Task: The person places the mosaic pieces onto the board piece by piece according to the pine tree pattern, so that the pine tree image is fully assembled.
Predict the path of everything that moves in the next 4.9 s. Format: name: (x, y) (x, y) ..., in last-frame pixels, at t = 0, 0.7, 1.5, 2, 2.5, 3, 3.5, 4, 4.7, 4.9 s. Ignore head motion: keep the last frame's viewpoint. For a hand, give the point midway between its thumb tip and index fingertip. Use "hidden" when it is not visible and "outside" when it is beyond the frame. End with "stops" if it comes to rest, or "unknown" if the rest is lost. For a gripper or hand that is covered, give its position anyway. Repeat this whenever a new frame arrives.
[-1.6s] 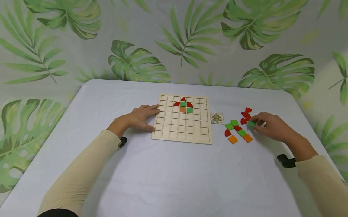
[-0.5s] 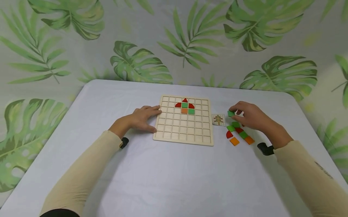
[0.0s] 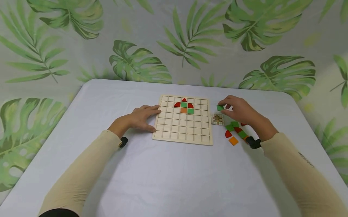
green square tile: (220, 108) (203, 105) (181, 108) (177, 109) stops
right hand: (222, 110) (204, 107) (183, 108) (178, 109) (178, 109) (178, 110) (178, 110) (178, 109) (179, 108) (184, 103)

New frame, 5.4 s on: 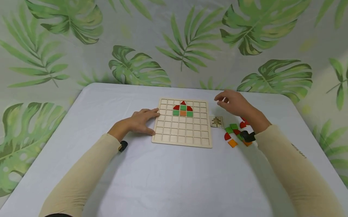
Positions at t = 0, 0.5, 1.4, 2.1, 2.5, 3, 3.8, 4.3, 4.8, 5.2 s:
red quarter-circle tile: (237, 132) (237, 132) (237, 131) (239, 131) (239, 131) (239, 130) (217, 114) (205, 108) (191, 105) (178, 106)
right hand: (218, 103) (248, 115) (238, 133) (239, 132) (240, 133) (239, 132) (217, 116) (205, 109) (191, 107) (179, 108)

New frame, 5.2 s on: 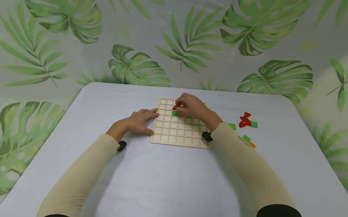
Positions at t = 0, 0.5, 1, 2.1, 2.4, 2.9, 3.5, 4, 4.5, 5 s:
red quarter-circle tile: (177, 106) (169, 111) stops
right hand: (178, 108) (170, 111) (170, 113) (170, 113) (170, 113) (171, 112) (196, 101) (223, 107) (245, 115) (256, 121)

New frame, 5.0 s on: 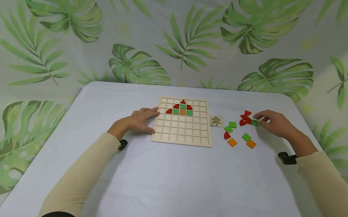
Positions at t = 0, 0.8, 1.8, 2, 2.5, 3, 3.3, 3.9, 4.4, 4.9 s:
red quarter-circle tile: (249, 121) (249, 122) (247, 124) (246, 124) (249, 118) (242, 115) (233, 113) (216, 111) (206, 111) (199, 113)
right hand: (257, 120) (251, 123) (247, 124) (247, 124) (249, 119) (242, 116) (234, 114) (218, 112) (208, 112) (200, 113)

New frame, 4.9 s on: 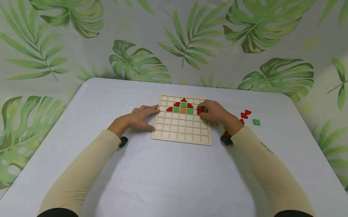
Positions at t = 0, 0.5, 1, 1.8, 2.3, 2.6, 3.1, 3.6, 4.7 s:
right hand: (201, 112) (199, 112) (197, 112) (213, 108) (230, 112) (240, 113) (246, 122) (257, 123) (258, 119)

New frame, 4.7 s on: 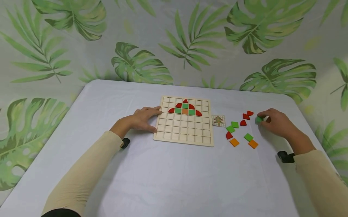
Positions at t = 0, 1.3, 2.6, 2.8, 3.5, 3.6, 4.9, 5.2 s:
green square tile: (259, 120) (230, 111) (196, 109) (196, 109) (186, 118) stops
right hand: (260, 120) (230, 113) (197, 110) (197, 110) (188, 117) (187, 118) (194, 112) (217, 106)

